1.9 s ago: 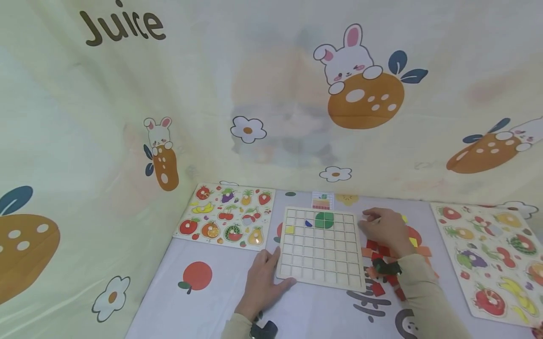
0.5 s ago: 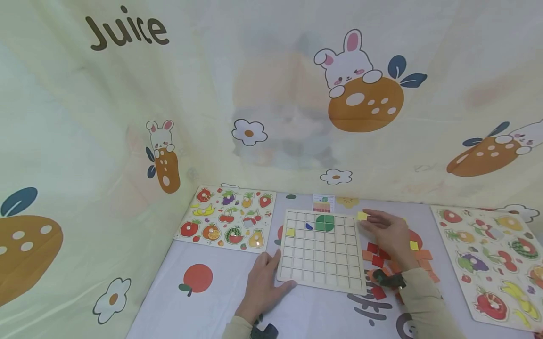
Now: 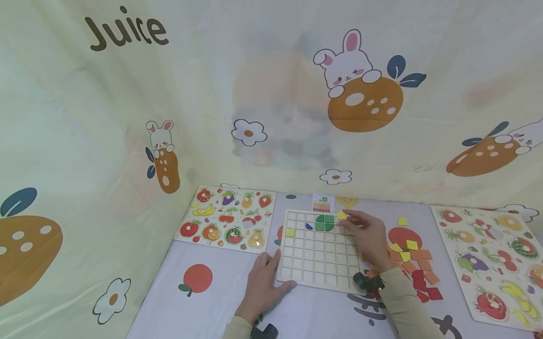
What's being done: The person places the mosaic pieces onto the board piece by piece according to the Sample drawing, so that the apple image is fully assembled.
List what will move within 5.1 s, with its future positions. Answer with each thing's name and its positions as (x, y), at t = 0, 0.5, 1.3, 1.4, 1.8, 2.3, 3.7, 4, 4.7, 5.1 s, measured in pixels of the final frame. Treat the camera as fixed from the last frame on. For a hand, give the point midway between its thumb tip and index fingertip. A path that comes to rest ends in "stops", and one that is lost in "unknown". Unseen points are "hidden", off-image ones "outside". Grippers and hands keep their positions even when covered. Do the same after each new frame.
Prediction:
yellow mosaic tile: (342, 216) (309, 229) (300, 232) stops
yellow mosaic tile: (396, 248) (396, 248) (396, 248) (396, 248) (396, 248) hidden (391, 247) (385, 244) (386, 239) (388, 233)
right hand: (349, 214) (316, 228) (308, 232) (308, 232) (308, 232) (360, 226) (396, 245) (396, 247) (394, 238) (393, 230)

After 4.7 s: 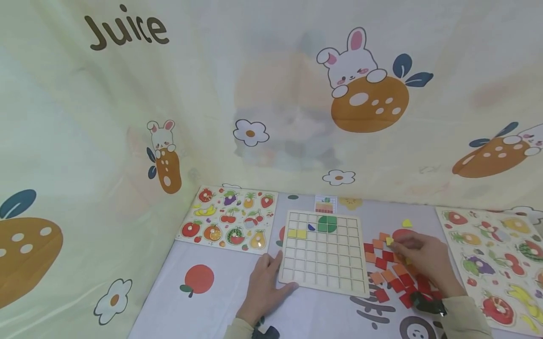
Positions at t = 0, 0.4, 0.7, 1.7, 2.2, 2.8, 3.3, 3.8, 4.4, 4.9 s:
yellow mosaic tile: (389, 241) (392, 235) (387, 229) (335, 227) (318, 234) (312, 234) stops
right hand: (397, 240) (397, 232) (393, 225) (342, 224) (324, 232) (320, 234) (321, 234) (343, 231) (414, 253) (413, 255)

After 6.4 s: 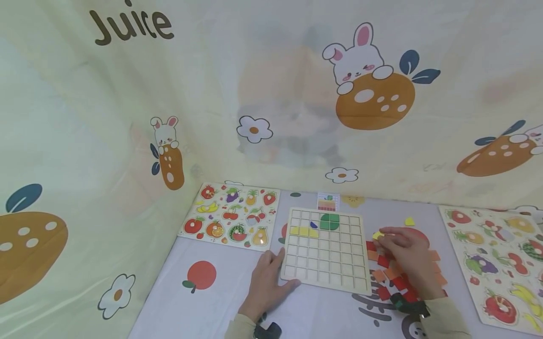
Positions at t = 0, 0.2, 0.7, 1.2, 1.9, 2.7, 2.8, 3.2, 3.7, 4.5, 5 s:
yellow mosaic tile: (378, 235) (372, 232) (349, 228) (327, 233) stops
yellow mosaic tile: (419, 244) (419, 244) (419, 244) (419, 244) (419, 244) (420, 243) (420, 243) (420, 242) (414, 233) (376, 221) (345, 230)
right hand: (384, 229) (377, 226) (355, 225) (334, 231) (335, 232) (399, 228) (414, 233) (421, 241) (412, 230) (382, 219) (353, 227)

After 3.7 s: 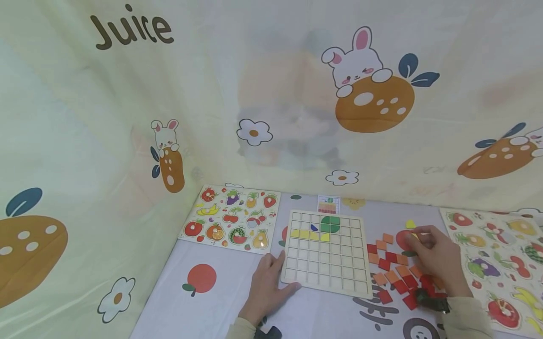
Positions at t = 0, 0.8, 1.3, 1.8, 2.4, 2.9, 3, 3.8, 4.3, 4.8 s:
yellow mosaic tile: (415, 235) (377, 224) (345, 232) (336, 238) stops
yellow rounded mosaic tile: (411, 224) (411, 224) (411, 224) (411, 224) (411, 224) (411, 224) (411, 224) (406, 225) (392, 224) (372, 225)
right hand: (413, 232) (383, 221) (353, 229) (344, 236) (345, 236) (397, 216) (410, 217) (412, 221) (397, 220) (378, 222)

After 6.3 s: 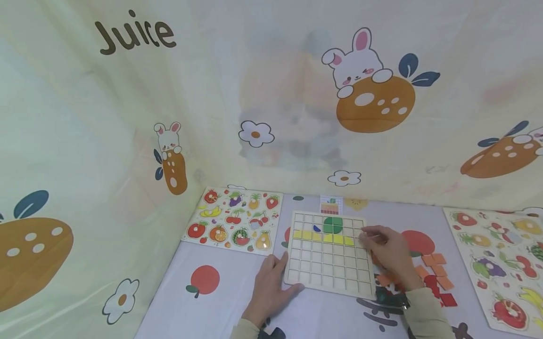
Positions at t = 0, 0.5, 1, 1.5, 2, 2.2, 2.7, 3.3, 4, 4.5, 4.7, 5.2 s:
orange mosaic tile: (392, 239) (392, 239) (395, 233) (375, 232) (357, 240) (354, 244) (350, 250) stops
orange mosaic tile: (385, 246) (385, 246) (385, 246) hidden hidden hidden hidden hidden (384, 245) (388, 239) (389, 237) (368, 243)
right hand: (368, 230) (396, 236) (394, 230) (381, 229) (363, 237) (360, 240) (358, 246) (360, 244) (386, 244) (390, 234) (391, 230) (374, 239)

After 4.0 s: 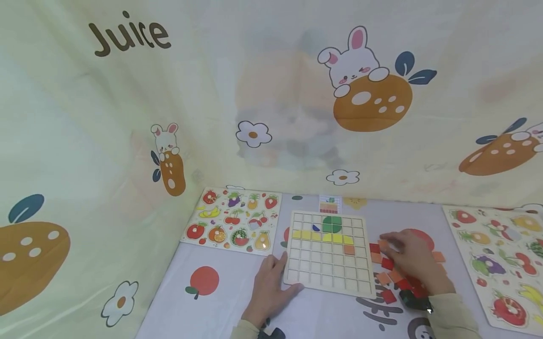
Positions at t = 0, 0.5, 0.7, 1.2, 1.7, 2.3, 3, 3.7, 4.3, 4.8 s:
orange mosaic tile: (384, 244) (387, 238) (388, 236) (368, 242) (354, 256) (350, 259) stops
right hand: (385, 243) (389, 233) (390, 229) (373, 237) (361, 252) (358, 256) (382, 245) (379, 255) (381, 262) (384, 249)

